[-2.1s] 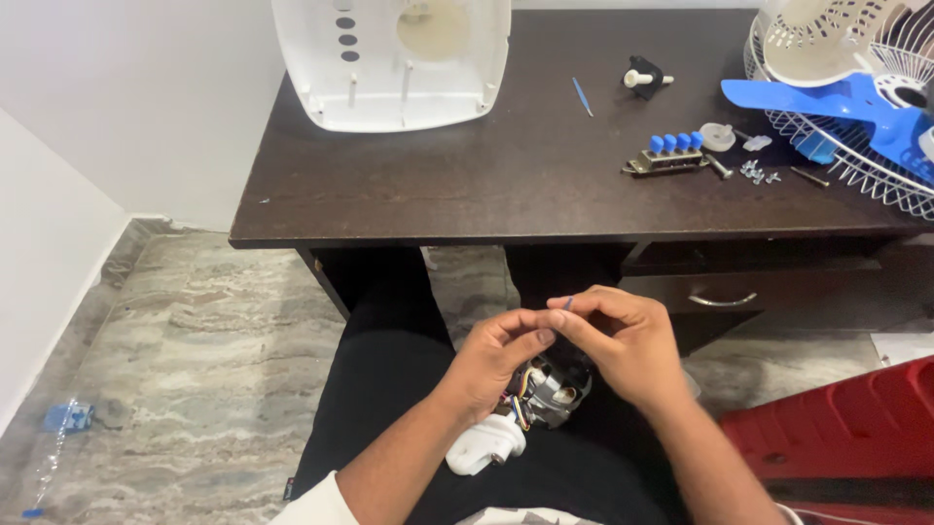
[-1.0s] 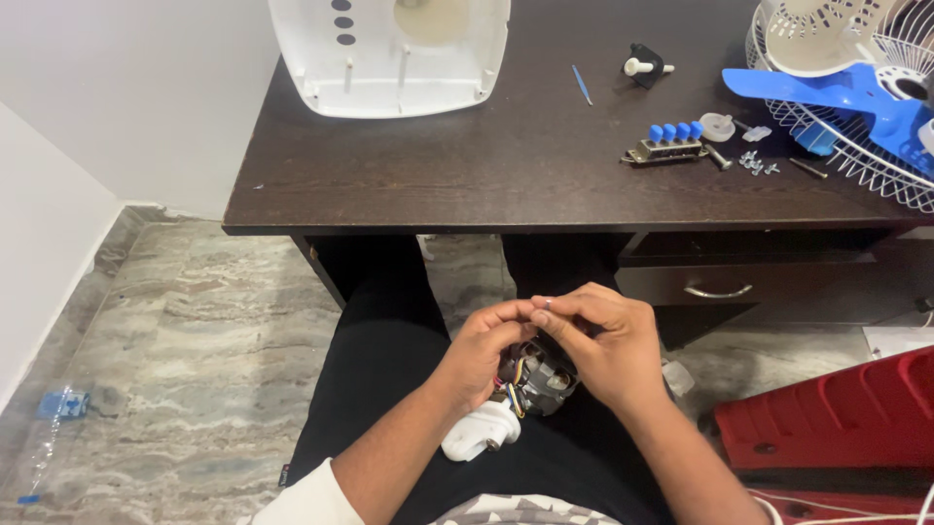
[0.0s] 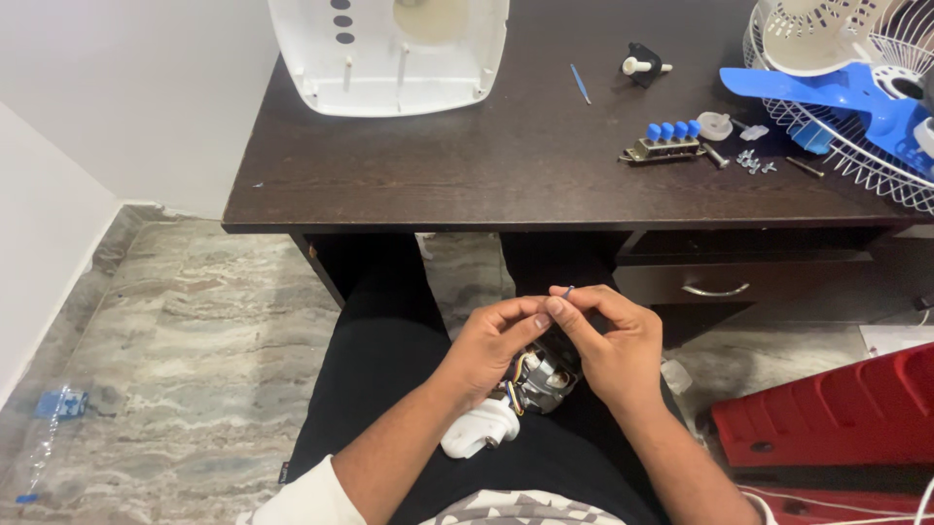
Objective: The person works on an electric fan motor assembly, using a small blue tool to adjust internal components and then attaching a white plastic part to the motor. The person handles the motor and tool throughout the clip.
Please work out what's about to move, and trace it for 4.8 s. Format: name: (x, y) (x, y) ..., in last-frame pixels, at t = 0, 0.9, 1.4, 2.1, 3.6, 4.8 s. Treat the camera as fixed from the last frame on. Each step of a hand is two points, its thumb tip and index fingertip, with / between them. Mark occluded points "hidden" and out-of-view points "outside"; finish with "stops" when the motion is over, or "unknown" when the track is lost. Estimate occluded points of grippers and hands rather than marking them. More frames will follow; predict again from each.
left hand: (547, 318)/(562, 312) (532, 312)/(549, 307) (540, 318)/(554, 314) (535, 319)/(551, 313) (538, 318)/(555, 309) (521, 303)/(542, 288)

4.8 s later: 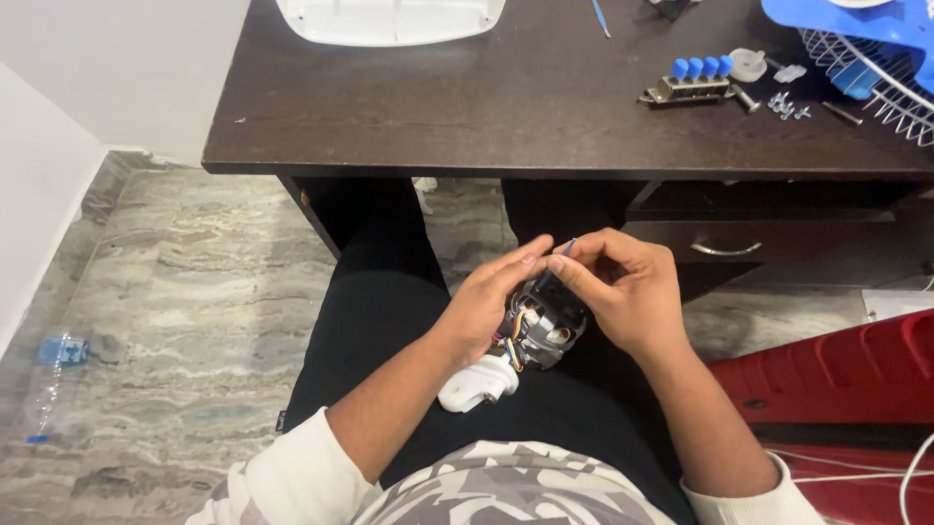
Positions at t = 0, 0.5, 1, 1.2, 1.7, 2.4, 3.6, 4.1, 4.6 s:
metal electric fan motor: (543, 325) (547, 324) (548, 326) (550, 329) (550, 328) (558, 332) (564, 322) (561, 351) (554, 337)
blue tweezers: (563, 251) (627, 259) (619, 296) (617, 299) (613, 302) (628, 308) (615, 312) stops
left hand: (527, 258)/(549, 243) (571, 298)/(570, 276) (562, 302)/(557, 299) (562, 307)/(560, 301) (564, 308)/(562, 303) (564, 309)/(570, 302) (550, 319)/(564, 294) (558, 328)/(560, 277) (564, 322)/(561, 297)
right hand: (557, 262)/(567, 265) (634, 254)/(635, 245) (628, 295)/(631, 277) (624, 296)/(628, 280) (615, 302)/(622, 298) (645, 298)/(649, 294) (624, 321)/(603, 304) (618, 319)/(607, 315) (607, 309)/(604, 291)

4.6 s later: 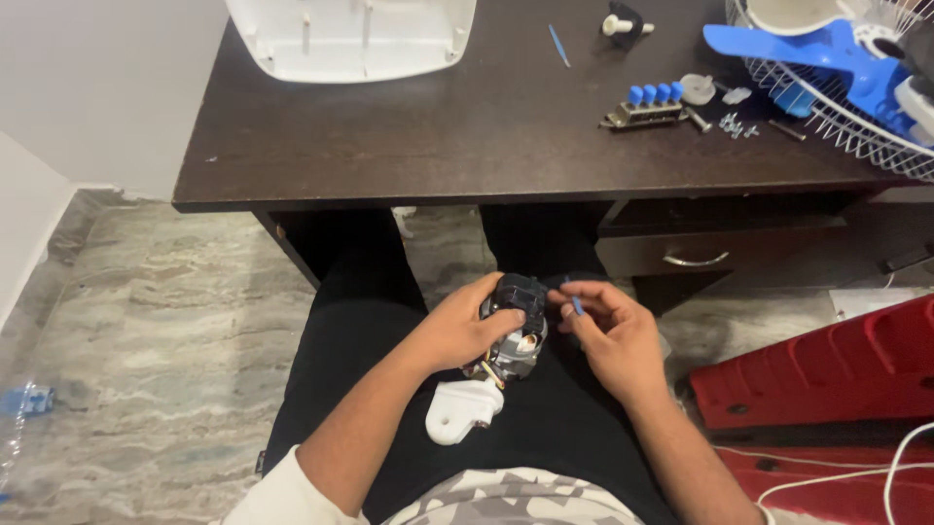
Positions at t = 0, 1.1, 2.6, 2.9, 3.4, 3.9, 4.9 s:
metal electric fan motor: (514, 335) (479, 325) (501, 322) (434, 302) (439, 300) (449, 311) (451, 309)
blue tweezers: (575, 302) hidden (524, 142) stops
left hand: (525, 321)/(523, 296) (452, 296)/(477, 255) (507, 320)/(492, 290) (390, 262)/(419, 263) (398, 260)/(428, 265) (408, 270)/(442, 274) (411, 269)/(450, 271)
right hand: (567, 304)/(564, 288) (600, 227)/(584, 183) (475, 379)/(503, 306) (484, 396)/(482, 299) (462, 364)/(473, 287) (449, 378)/(473, 286) (442, 385)/(508, 252)

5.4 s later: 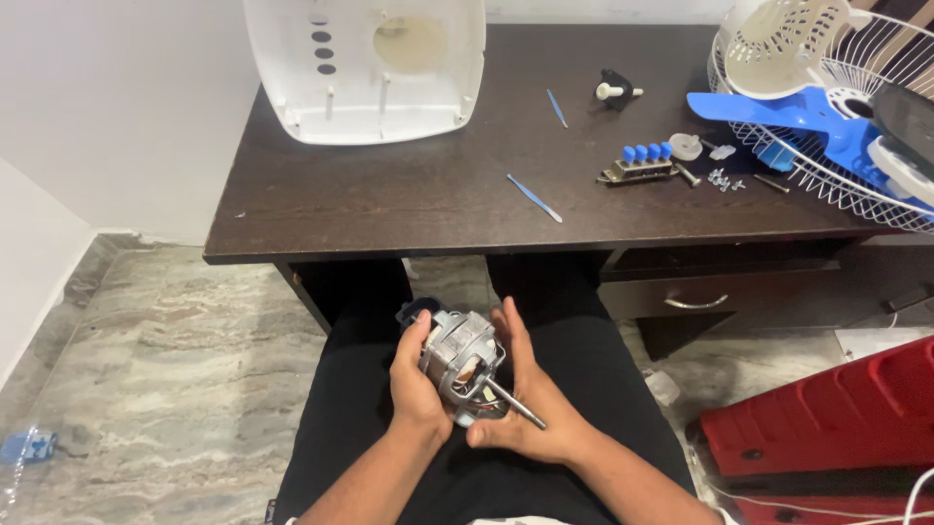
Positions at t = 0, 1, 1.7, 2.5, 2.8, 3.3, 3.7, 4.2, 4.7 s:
metal electric fan motor: (460, 359) (459, 370) (473, 396) (491, 413) stops
black gearbox cover with white knob: (616, 90) hidden (538, 62) (522, 348) (514, 357) (527, 349) (517, 354) (511, 345) (501, 343)
left hand: (421, 318)/(455, 318) (404, 331)/(453, 330) (426, 326)/(492, 356) (454, 323)/(513, 352) (457, 321)/(514, 348) (457, 321)/(516, 354) (457, 320)/(513, 351) (456, 319)/(511, 355) (488, 337)/(507, 346)
right hand: (470, 446)/(515, 302) (583, 87)/(631, 27) (551, 117)/(575, 52) (570, 353)/(533, 326) (557, 363)/(528, 324) (573, 352)/(544, 307) (551, 375)/(529, 337) (523, 359)/(516, 324) (518, 358)/(509, 329)

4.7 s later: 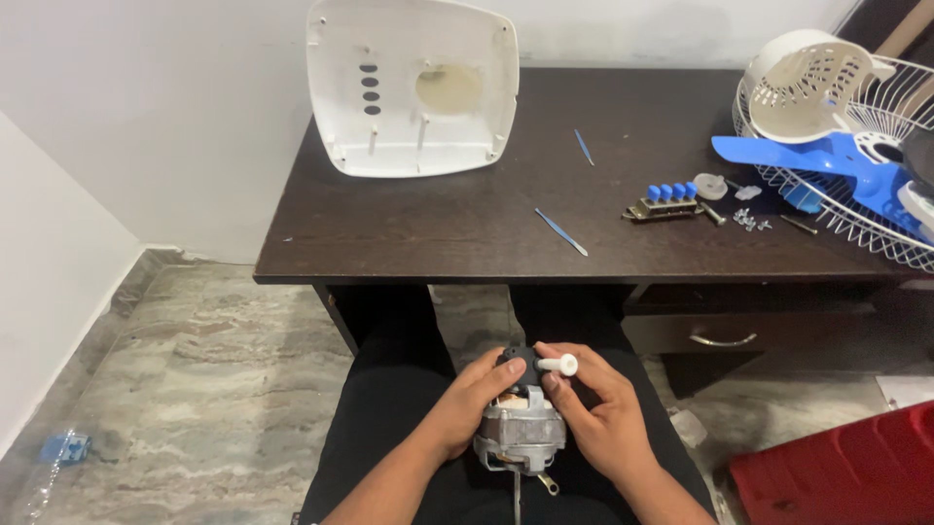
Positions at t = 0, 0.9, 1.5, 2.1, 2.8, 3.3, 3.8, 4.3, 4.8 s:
metal electric fan motor: (520, 429) (520, 427) (523, 425) (520, 421) (515, 426) (515, 422) (516, 422) (515, 424) (507, 405)
black gearbox cover with white knob: (530, 365) (526, 365) (526, 363) (527, 356) (518, 361) (521, 357) (519, 356) (522, 364) (509, 359)
left hand: (517, 359)/(534, 369) (516, 369)/(536, 357) (519, 366)/(537, 367) (517, 365)/(534, 371) (509, 368)/(525, 366) (510, 364)/(527, 358) (510, 370)/(533, 347) (505, 373)/(518, 353) (497, 363)/(515, 351)
right hand: (546, 379)/(538, 351) (590, 356)/(544, 346) (558, 364)/(537, 352) (562, 384)/(554, 345) (566, 378)/(555, 349) (553, 384)/(544, 355) (568, 398)/(596, 318) (581, 390)/(620, 317) (652, 347)/(633, 323)

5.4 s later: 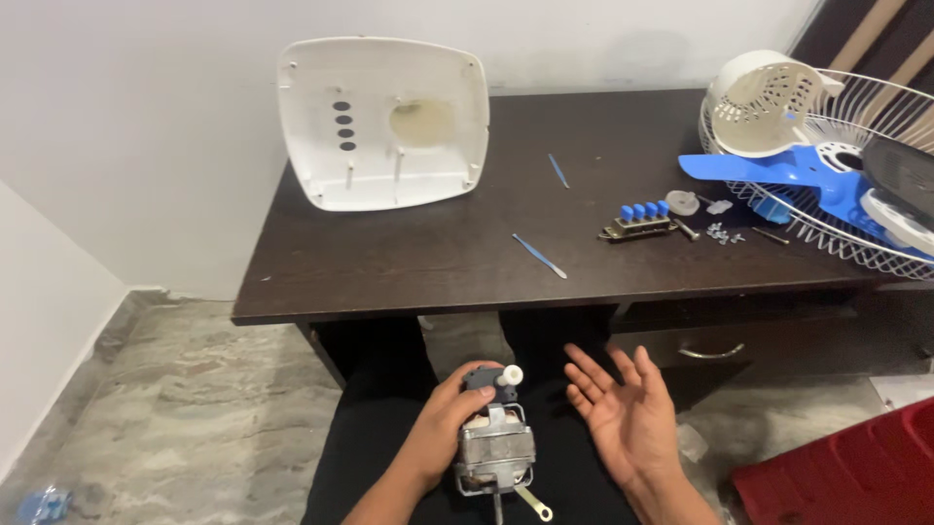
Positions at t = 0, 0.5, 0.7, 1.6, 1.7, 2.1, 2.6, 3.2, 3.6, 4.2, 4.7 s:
metal electric fan motor: (496, 446) (500, 429) (492, 412) (488, 437) (488, 441) (485, 458) (492, 460) (492, 447) (493, 448) (492, 447) (490, 436)
left hand: (486, 389)/(505, 372) (487, 390)/(505, 373) (489, 388)/(503, 374) (488, 377)/(501, 365) (485, 379)/(501, 366) (472, 402)/(496, 377) (482, 404)/(499, 379) (484, 396)/(498, 373) stops
right hand: (641, 351)/(604, 343) (663, 361)/(632, 347) (649, 366)/(637, 344) (741, 251)/(748, 239) (744, 248)/(750, 240) (643, 327)/(650, 332) (524, 414)/(519, 400) (516, 410)/(512, 393) (518, 409)/(516, 395) (518, 414)/(516, 400) (511, 413)/(512, 401)

